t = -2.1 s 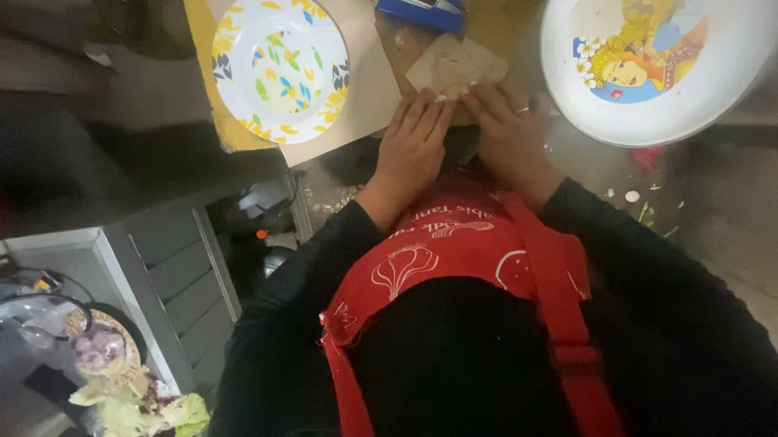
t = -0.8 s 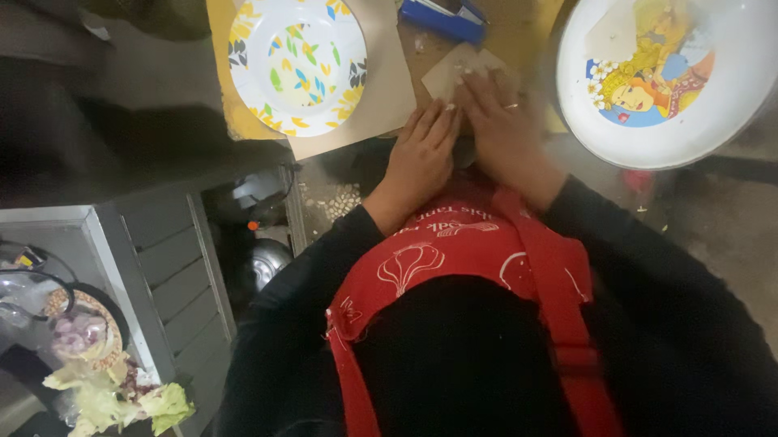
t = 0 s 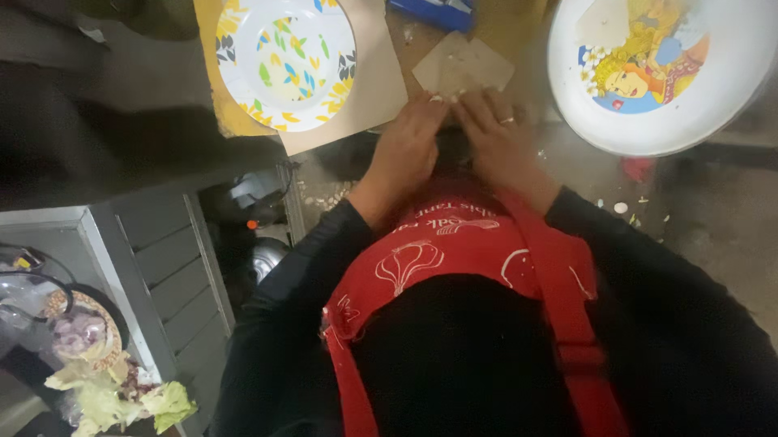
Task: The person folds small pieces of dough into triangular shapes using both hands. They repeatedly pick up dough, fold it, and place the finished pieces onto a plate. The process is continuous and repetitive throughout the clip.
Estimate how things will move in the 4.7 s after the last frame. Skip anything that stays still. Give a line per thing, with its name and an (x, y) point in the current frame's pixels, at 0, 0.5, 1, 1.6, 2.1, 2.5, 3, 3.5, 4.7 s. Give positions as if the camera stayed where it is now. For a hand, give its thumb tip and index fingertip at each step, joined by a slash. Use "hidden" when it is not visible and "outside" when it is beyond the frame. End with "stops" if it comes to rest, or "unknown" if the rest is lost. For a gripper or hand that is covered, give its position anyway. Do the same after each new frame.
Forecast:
brown wrapping paper: (462, 67) (458, 70) (457, 64) (457, 61) (453, 64) (451, 63) (458, 59) (475, 42) (420, 82)
left hand: (430, 141)/(443, 102) (427, 132)/(438, 101) (448, 126)/(458, 90) (448, 139)/(459, 95) (440, 135)/(462, 90) (452, 137)/(468, 97) (444, 108)/(459, 70) (440, 63)/(455, 45) (431, 95)/(441, 99)
right hand: (470, 140)/(456, 100) (478, 139)/(463, 98) (502, 131)/(492, 85) (488, 127)/(468, 86) (523, 97)/(503, 68) (519, 100)/(499, 73) (517, 105)/(498, 80) (496, 97)/(487, 58) (463, 92)/(451, 54)

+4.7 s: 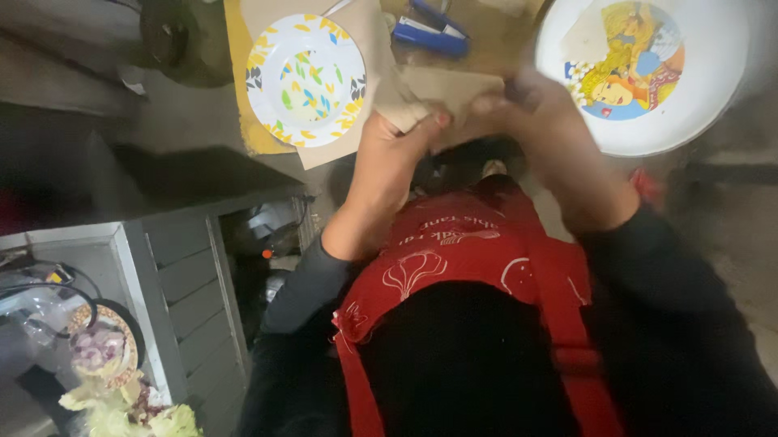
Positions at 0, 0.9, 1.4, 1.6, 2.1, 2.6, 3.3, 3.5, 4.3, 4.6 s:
brown wrapping paper: (440, 102) (446, 114) (442, 125) (438, 124) (445, 132) (447, 138) (439, 124) (444, 115) (453, 80) (448, 77)
left hand: (449, 114)/(458, 118) (451, 146)/(460, 122) (446, 135)/(432, 84) (444, 136)/(436, 86) (440, 150)/(431, 109) (444, 155)/(433, 90) (440, 145)/(436, 117) (445, 137)/(444, 100) (443, 87)/(443, 70) (445, 73)/(444, 58)
right hand: (480, 108)/(468, 77) (466, 118)/(474, 126) (462, 132)/(460, 124) (462, 134)/(462, 127) (456, 140)/(455, 126) (455, 119)/(459, 122) (470, 128)/(477, 121) (459, 131)/(468, 116) (471, 89)/(466, 69) (467, 93)/(466, 71)

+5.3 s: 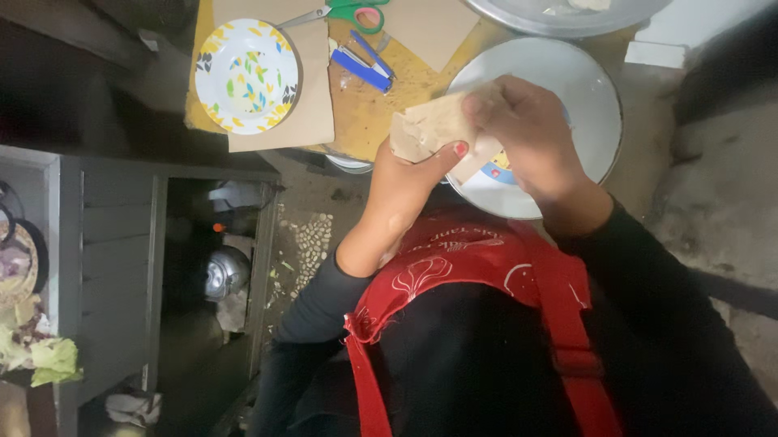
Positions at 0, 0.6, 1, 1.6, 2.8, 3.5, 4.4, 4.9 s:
brown wrapping paper: (445, 129) (443, 124) (447, 127) (454, 141) (452, 147) (427, 131) (440, 148) (434, 136)
left hand: (461, 149)/(454, 120) (442, 134)/(434, 114) (442, 136)/(437, 116) (442, 138)/(442, 133) (461, 157)/(443, 106) (418, 137)/(424, 131) (406, 153)/(422, 133) (398, 127)/(424, 111)
right hand: (475, 105)/(470, 112) (459, 135)/(453, 120) (458, 143)/(456, 126) (459, 135)/(457, 130) (462, 126)/(460, 130) (460, 142)/(460, 121) (467, 142)/(461, 130) (483, 112)/(485, 92)

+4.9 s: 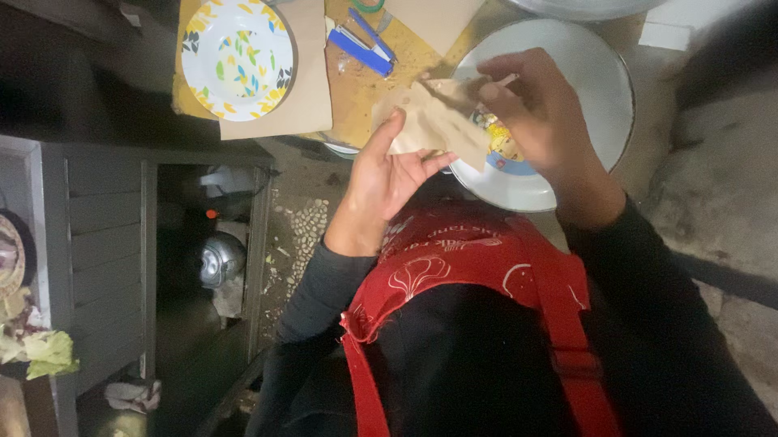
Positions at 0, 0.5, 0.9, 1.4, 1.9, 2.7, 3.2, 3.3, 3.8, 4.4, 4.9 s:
brown wrapping paper: (435, 119) (427, 111) (427, 111) (423, 109) (417, 111) (456, 130) (438, 143) (434, 144) (434, 147) (391, 115) (387, 113)
triangular white dough piece: hidden hidden hidden (424, 89) (450, 89) (455, 131) (466, 151) (465, 155) (460, 174) (569, 98) (510, 134)
left hand: (397, 109)/(424, 91) (383, 109)/(419, 92) (388, 119)/(409, 76) (351, 117)/(386, 73) (363, 115)/(404, 87) (410, 142)/(432, 115) (417, 140)/(446, 126) (419, 143)/(450, 128) (417, 142)/(448, 133) (365, 115)/(366, 108) (367, 95)/(322, 52)
right hand: (488, 94)/(490, 71) (490, 117)/(486, 110) (466, 128)/(474, 106) (524, 144)/(524, 99) (464, 153)/(456, 121) (547, 119)/(527, 96) (507, 157)/(504, 145) (485, 162)/(490, 134) (474, 172)/(486, 157) (596, 112)/(605, 85) (519, 129)/(521, 114)

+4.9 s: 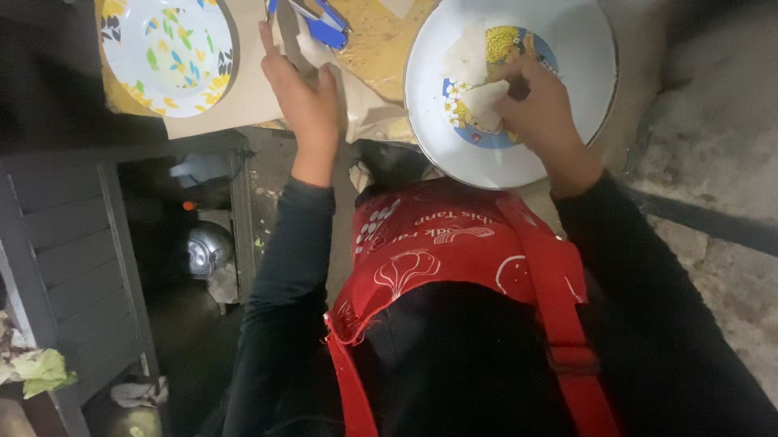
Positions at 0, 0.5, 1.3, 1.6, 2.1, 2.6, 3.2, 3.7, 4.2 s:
left hand: (324, 69)/(263, 25) (321, 78)/(264, 40) (465, 147)/(482, 126) (467, 149)/(480, 127) (466, 150)/(474, 137) (467, 152)/(475, 138) (467, 151)/(477, 134) (466, 146)/(475, 130) (469, 131)/(468, 120)
right hand: (494, 97)/(496, 79) (500, 105)/(513, 73) (507, 114)/(500, 109) (509, 115)/(493, 106) (503, 120)/(493, 113) (501, 118)/(491, 111) (501, 122)/(495, 115) (496, 120)/(497, 109) (499, 116)/(505, 110)

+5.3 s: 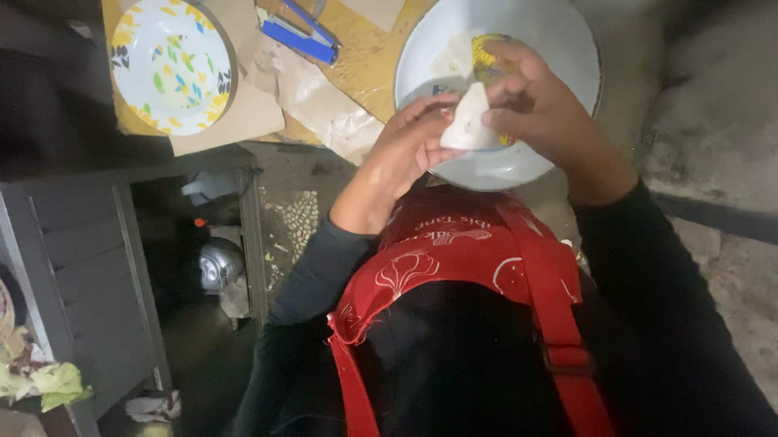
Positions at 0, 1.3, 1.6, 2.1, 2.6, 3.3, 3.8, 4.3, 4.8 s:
triangular white dough piece: (470, 121) (437, 98) (438, 95) (438, 106) (429, 113) (447, 108) (460, 114) (515, 57) (516, 45)
left hand: (447, 114)/(459, 97) (425, 114)/(432, 93) (427, 112)/(434, 91) (423, 114)/(432, 92) (432, 120)/(424, 100) (431, 122)/(435, 92) (442, 123)/(444, 97) (395, 94)/(417, 111) (393, 105)/(398, 90)
right hand: (489, 124)/(491, 52) (472, 145)/(440, 115) (476, 141)/(447, 114) (467, 126)/(462, 110) (457, 131)/(459, 111) (470, 118)/(462, 88) (472, 117)/(459, 97) (529, 53)/(534, 28) (530, 43)/(540, 11)

